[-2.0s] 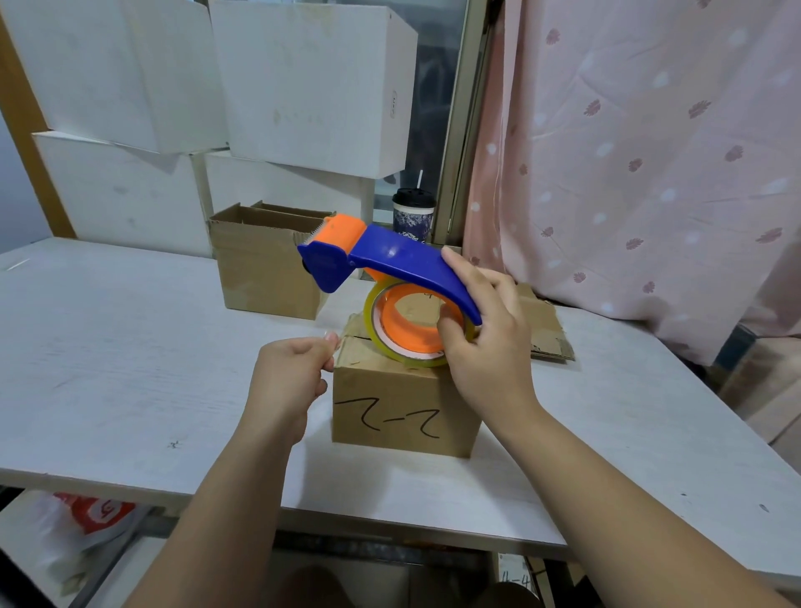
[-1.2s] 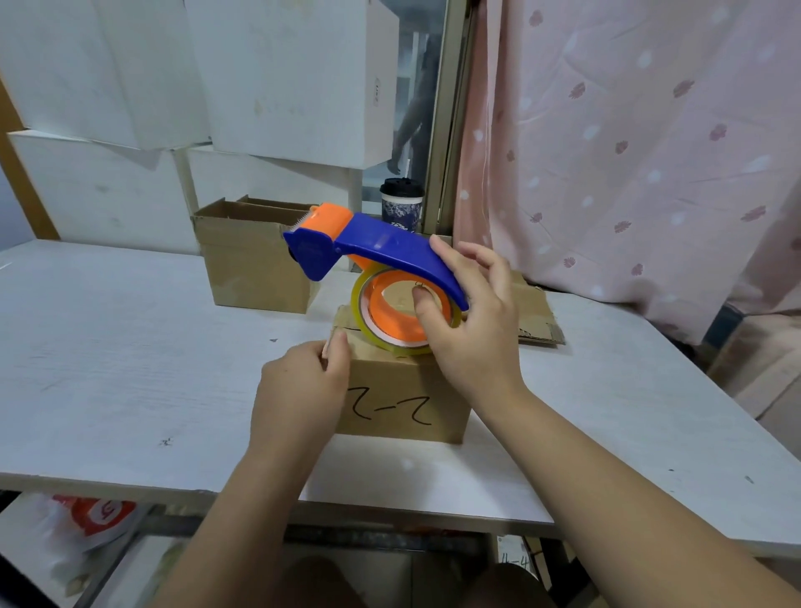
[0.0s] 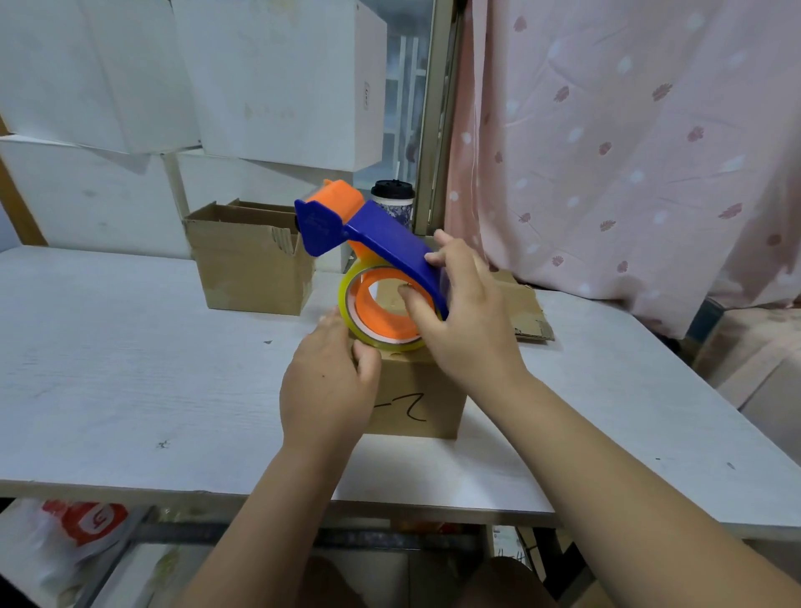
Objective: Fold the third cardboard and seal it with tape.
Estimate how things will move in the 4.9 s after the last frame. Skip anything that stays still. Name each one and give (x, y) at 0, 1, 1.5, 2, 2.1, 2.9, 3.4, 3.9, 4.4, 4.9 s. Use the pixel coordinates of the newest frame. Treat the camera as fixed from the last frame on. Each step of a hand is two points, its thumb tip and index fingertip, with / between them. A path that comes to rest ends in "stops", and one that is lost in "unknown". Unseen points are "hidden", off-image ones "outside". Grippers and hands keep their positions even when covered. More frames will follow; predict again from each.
blue and orange tape dispenser: (374, 265) (410, 269) (440, 273) (460, 282) (461, 283) (477, 269) (493, 275) (511, 288) (525, 306) (535, 324)
small cardboard box marked 2-2: (398, 379) (408, 373) (415, 376) (421, 377) (423, 377) (427, 376) stops
left hand: (359, 335)/(360, 329) (360, 339)/(351, 307) (366, 339)/(359, 307) (377, 336)/(371, 302) (377, 337)/(371, 303) (433, 330)/(423, 298) (431, 331)/(422, 293) (429, 330)/(425, 296) (428, 331)/(425, 303) (432, 334)/(432, 309)
right hand: (402, 287)/(421, 256) (449, 282)/(417, 219) (482, 295)/(451, 226) (505, 292)/(470, 230) (507, 292)/(472, 229) (498, 304)/(507, 235) (530, 293)/(518, 227) (565, 302)/(528, 241) (574, 319)/(543, 260) (583, 336)/(555, 277)

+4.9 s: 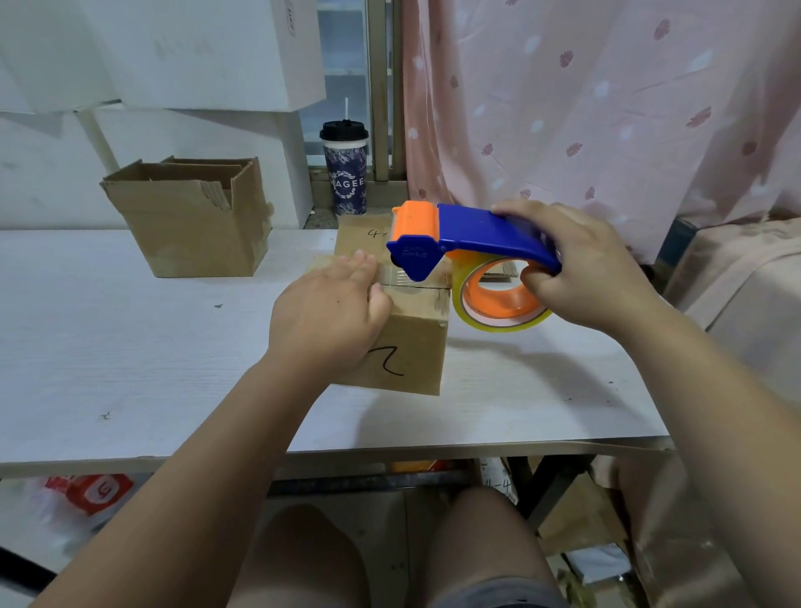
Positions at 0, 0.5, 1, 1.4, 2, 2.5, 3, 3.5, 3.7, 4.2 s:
blue and orange tape dispenser: (478, 258) (482, 279) (481, 281) (402, 278) (399, 268) (402, 271) (437, 268) (449, 310) (444, 316) (450, 293)
small cardboard box marked 2-2: (380, 326) (382, 327) (373, 327) (301, 320) (273, 319) (275, 320) (277, 321) (276, 321) (277, 322) (272, 314)
left hand: (368, 279)/(372, 253) (368, 278)/(378, 246) (360, 281)/(374, 233) (289, 276)/(319, 239) (363, 309)/(339, 254) (361, 313)/(342, 253) (358, 309)/(344, 257) (350, 307)/(340, 260) (351, 310)/(340, 265) (362, 318)/(362, 266)
right hand: (529, 266)/(494, 204) (527, 299)/(501, 227) (501, 313)/(506, 256) (430, 311)/(430, 251) (418, 295)/(418, 222) (420, 300)/(430, 237) (463, 301)/(456, 226) (487, 321)/(442, 265) (483, 314)/(427, 271) (453, 259)/(394, 251)

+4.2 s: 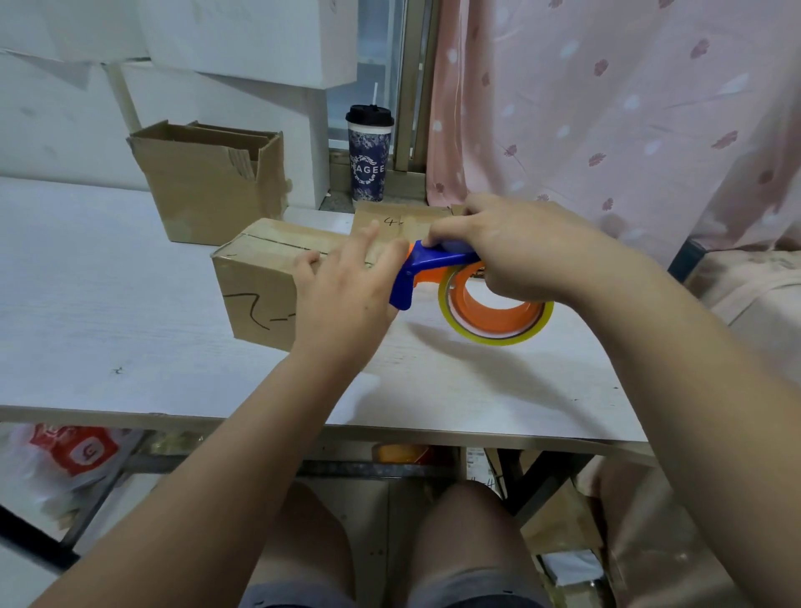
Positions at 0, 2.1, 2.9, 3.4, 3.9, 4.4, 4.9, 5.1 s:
blue and orange tape dispenser: (473, 283) (496, 322) (470, 303) (468, 287) (410, 235) (346, 154) (315, 172) (322, 172)
small cardboard box marked 2-2: (294, 286) (299, 284) (299, 285) (305, 295) (294, 274) (279, 275) stops
left hand: (382, 300)/(388, 248) (367, 285)/(383, 257) (366, 292)/(368, 287) (351, 270)/(370, 247) (294, 255)/(333, 240) (255, 140)/(299, 195) (274, 181)/(285, 194) (271, 193)/(279, 198)
right hand: (480, 250)/(422, 236) (491, 332)/(486, 324) (477, 310)/(470, 297) (469, 295)/(465, 296) (420, 242)/(419, 236) (376, 166)/(366, 138) (350, 174)/(344, 134) (363, 190)/(355, 141)

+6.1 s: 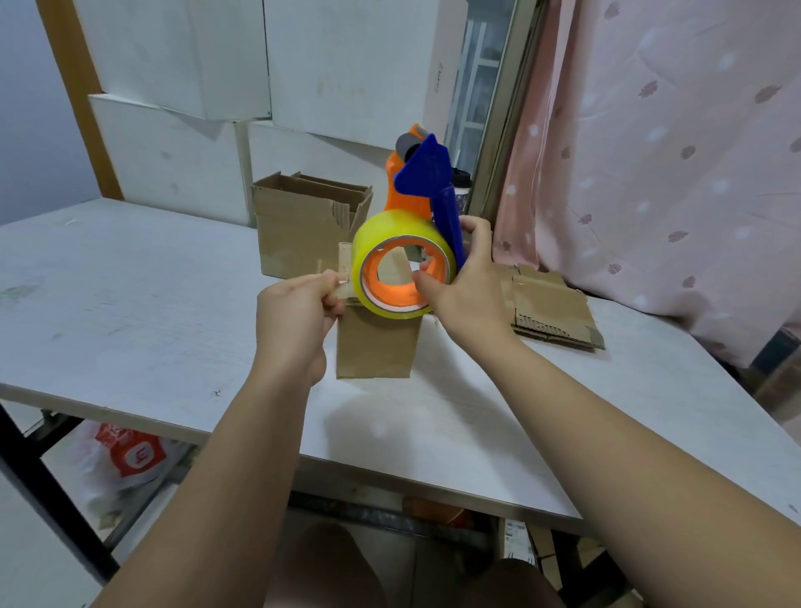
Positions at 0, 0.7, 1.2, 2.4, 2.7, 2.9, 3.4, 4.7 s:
blue and orange tape dispenser: (407, 228) (385, 226) (377, 226) (381, 226) (383, 224) (383, 223) (388, 233) (459, 286)
left hand: (332, 276)/(345, 282) (324, 303)/(334, 313) (321, 311)/(335, 321) (338, 306)/(334, 289) (351, 306)/(338, 291) (346, 304)/(335, 291) (351, 299)/(345, 300) (346, 314)/(347, 308)
right hand: (410, 267)/(444, 220) (397, 261)/(419, 211) (390, 256)/(413, 217) (395, 269)/(416, 232) (395, 269)/(415, 224) (397, 266)/(415, 223) (414, 257)/(420, 223) (494, 295)/(483, 262)

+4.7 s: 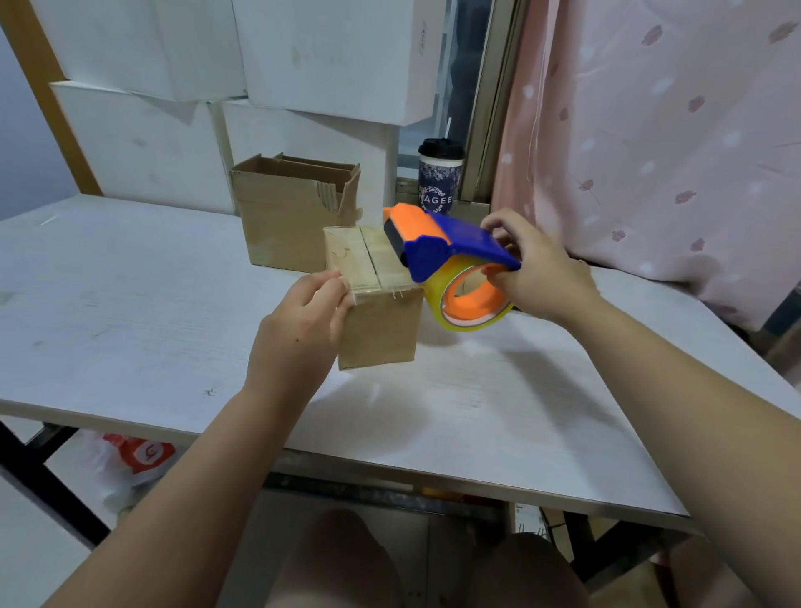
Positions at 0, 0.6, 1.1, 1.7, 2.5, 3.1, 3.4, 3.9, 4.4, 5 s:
blue and orange tape dispenser: (456, 265) (459, 282) (458, 281) (463, 284) (471, 287) (484, 297) (493, 295) (509, 316) (527, 289) (517, 322)
left hand: (337, 302)/(338, 295) (345, 308)/(340, 288) (399, 304)/(401, 272) (406, 289)/(406, 283) (401, 289)/(399, 285) (405, 287)/(400, 287) (407, 288)/(402, 287) (406, 289)/(400, 286) (409, 287)/(402, 282) (409, 284)/(403, 277)
right hand: (494, 272)/(480, 238) (475, 303)/(477, 268) (473, 300)/(489, 257) (484, 314)/(492, 278) (475, 316)/(509, 260) (515, 315)/(497, 237) (521, 303)/(497, 229) (539, 323)/(495, 259) (546, 284)/(499, 224) (545, 313)/(483, 259)

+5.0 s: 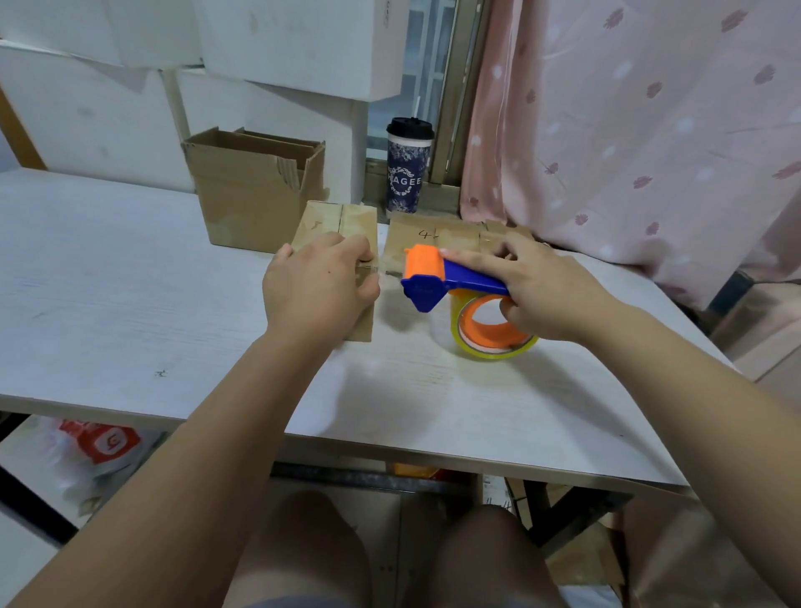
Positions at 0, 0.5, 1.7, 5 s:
blue and orange tape dispenser: (476, 300) (465, 286) (463, 368) hidden
left hand: (369, 262)/(364, 255) (395, 312)/(384, 248) (390, 332)/(369, 324) (374, 283)/(388, 299)
right hand: (504, 291)/(442, 237) (472, 256)/(401, 230) (479, 376)/(434, 366) unknown

